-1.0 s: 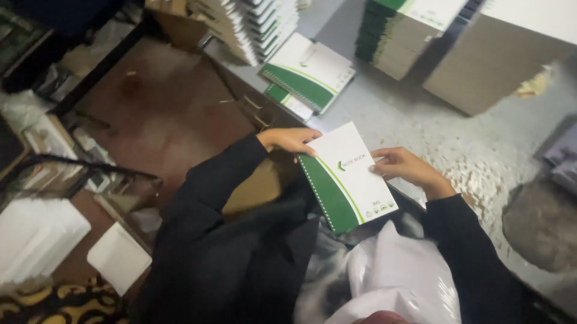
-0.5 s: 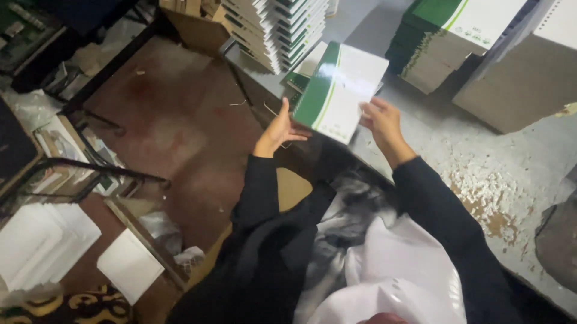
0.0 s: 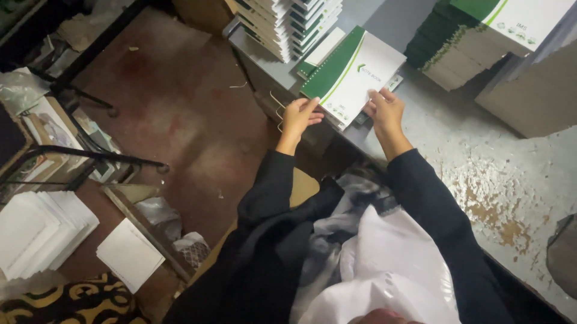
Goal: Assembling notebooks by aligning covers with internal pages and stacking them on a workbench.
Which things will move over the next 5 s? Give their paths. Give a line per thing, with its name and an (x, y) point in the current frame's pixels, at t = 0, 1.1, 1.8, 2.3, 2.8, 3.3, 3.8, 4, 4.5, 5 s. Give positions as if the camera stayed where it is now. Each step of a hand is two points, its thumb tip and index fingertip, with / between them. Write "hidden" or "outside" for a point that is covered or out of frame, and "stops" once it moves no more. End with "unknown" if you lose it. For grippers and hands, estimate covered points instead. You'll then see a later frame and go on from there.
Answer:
green notebook cover with white inside: (514, 15) (502, 10) (439, 192) (416, 163) (398, 151) (404, 151) stops
white punched cover sheet: outside outside outside outside (536, 213) (538, 217) (544, 221) stops
left hand: (318, 98)/(314, 100) (314, 98)/(314, 106) (405, 193)/(404, 181) (395, 188)/(392, 170) (388, 185)/(378, 180) (384, 181)/(375, 184) (435, 228)/(438, 226) (464, 234)/(476, 227) (457, 232)/(476, 216) (456, 231)/(470, 217)
right hand: (370, 91)/(380, 89) (511, 45)/(508, 14) (462, 159)/(459, 156) outside (522, 245)/(518, 244) (520, 254)/(509, 257) outside outside outside outside

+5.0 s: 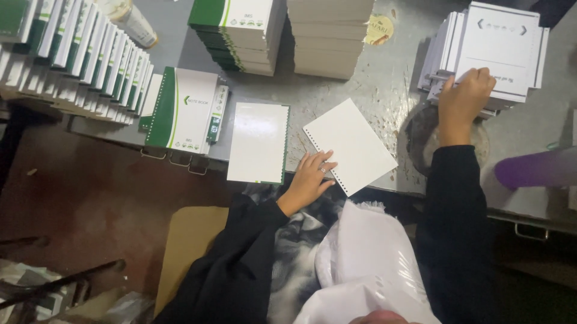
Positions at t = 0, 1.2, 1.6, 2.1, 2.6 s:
bundle of printed inner pages: (498, 50) (517, 76) (361, 156) (276, 147) (255, 144)
left hand: (333, 182)/(336, 164) (363, 181)/(360, 149) (348, 173)/(361, 154) (253, 144)/(258, 138) (235, 146)/(239, 140)
right hand: (454, 74)/(466, 77) (564, 74)/(575, 44) (405, 130)/(399, 106) (339, 183)/(352, 157) (351, 196)/(345, 176)

